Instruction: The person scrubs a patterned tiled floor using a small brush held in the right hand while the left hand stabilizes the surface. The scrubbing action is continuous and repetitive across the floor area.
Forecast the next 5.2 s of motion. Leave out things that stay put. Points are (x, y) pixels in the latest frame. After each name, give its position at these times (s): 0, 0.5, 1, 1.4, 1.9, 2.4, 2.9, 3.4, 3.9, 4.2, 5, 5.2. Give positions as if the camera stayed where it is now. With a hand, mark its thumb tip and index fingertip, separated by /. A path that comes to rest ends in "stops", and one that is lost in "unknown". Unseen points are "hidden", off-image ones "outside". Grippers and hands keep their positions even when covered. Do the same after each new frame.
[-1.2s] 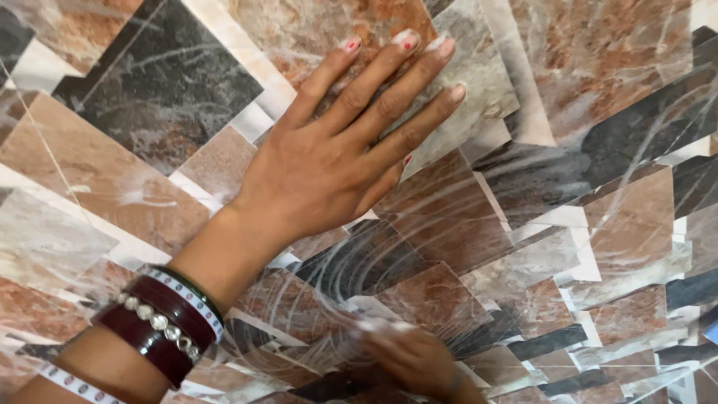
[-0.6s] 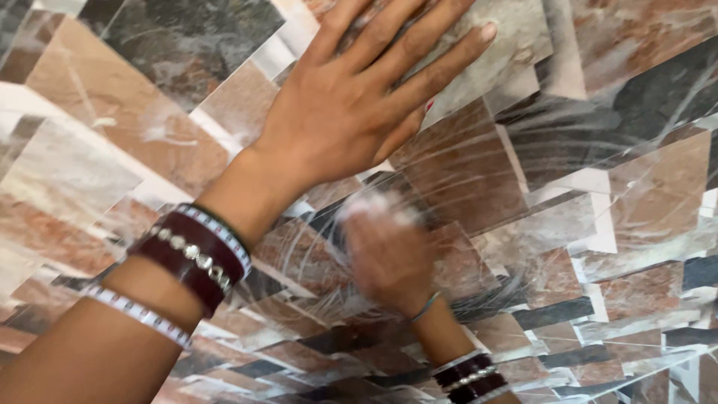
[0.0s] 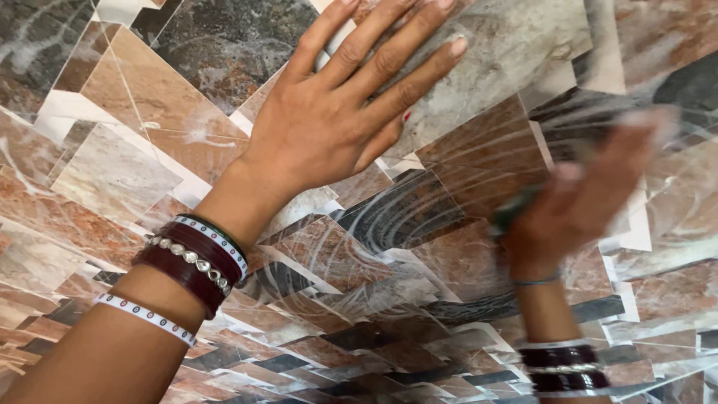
small green soapy scrubber: (518, 209) (570, 203) (508, 244) (570, 193) (687, 240) (362, 152) (679, 220) (309, 206) (612, 246) (397, 258) (477, 288) (341, 303)
left hand: (402, 116)/(450, 50) (386, 121)/(438, 55) (329, 127)/(374, 60) (376, 166)/(417, 97) (378, 34)/outside (342, 58)/outside (291, 99)/(329, 10) (252, 124)/(287, 57) (259, 166)/(289, 114) (251, 175)/(283, 123) (288, 156)/(313, 105) (295, 158)/(316, 109)
right hand: (574, 168)/(621, 125) (617, 164)/(670, 117) (493, 252)/(502, 218) (610, 165)/(659, 123) outside (349, 204)/(342, 158) outside (320, 250)/(299, 213) (662, 226)/(711, 202) (375, 282)/(373, 256) (460, 286)/(484, 272) (345, 325)/(334, 307)

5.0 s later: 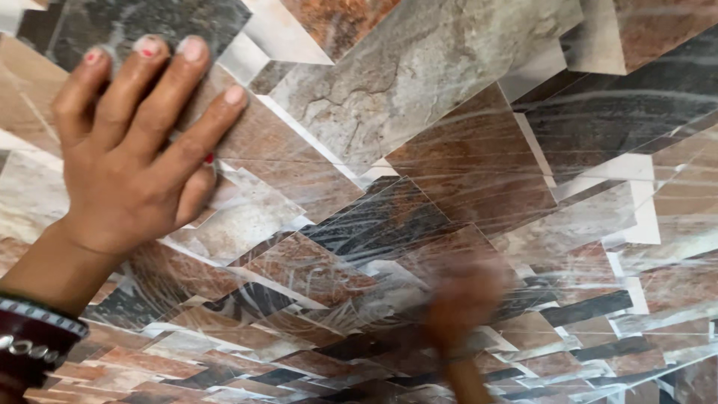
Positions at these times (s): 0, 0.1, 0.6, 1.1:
small green soapy scrubber: (462, 286) (318, 309) (512, 317) (495, 258)
left hand: (212, 154)/(235, 92) (222, 156)/(242, 97) (222, 146)/(239, 83) (243, 156)/(252, 95)
right hand: (444, 285)/(469, 269) (325, 332)/(311, 314) (535, 304)/(563, 291) (539, 239)/(575, 218)

